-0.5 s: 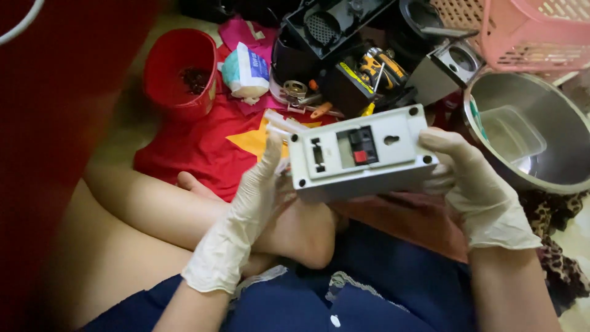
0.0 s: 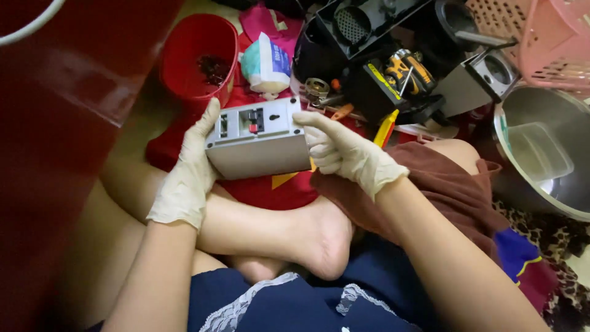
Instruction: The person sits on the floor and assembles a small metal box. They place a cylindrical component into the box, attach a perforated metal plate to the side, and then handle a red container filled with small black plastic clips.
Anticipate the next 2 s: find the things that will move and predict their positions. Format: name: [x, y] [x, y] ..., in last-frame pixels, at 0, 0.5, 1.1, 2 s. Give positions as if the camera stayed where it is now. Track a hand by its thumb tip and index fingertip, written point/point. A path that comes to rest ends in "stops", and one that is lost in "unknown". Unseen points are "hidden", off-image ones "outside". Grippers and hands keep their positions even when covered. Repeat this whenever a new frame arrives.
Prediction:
small silver speaker box: [258, 138] [263, 144] [264, 151] [271, 166]
left hand: [222, 98]/[227, 106] [227, 108]/[230, 117] [240, 117]/[209, 127] [272, 121]/[266, 127]
right hand: [293, 112]/[318, 140] [291, 122]/[311, 138] [284, 132]/[307, 140] [265, 68]/[259, 68]

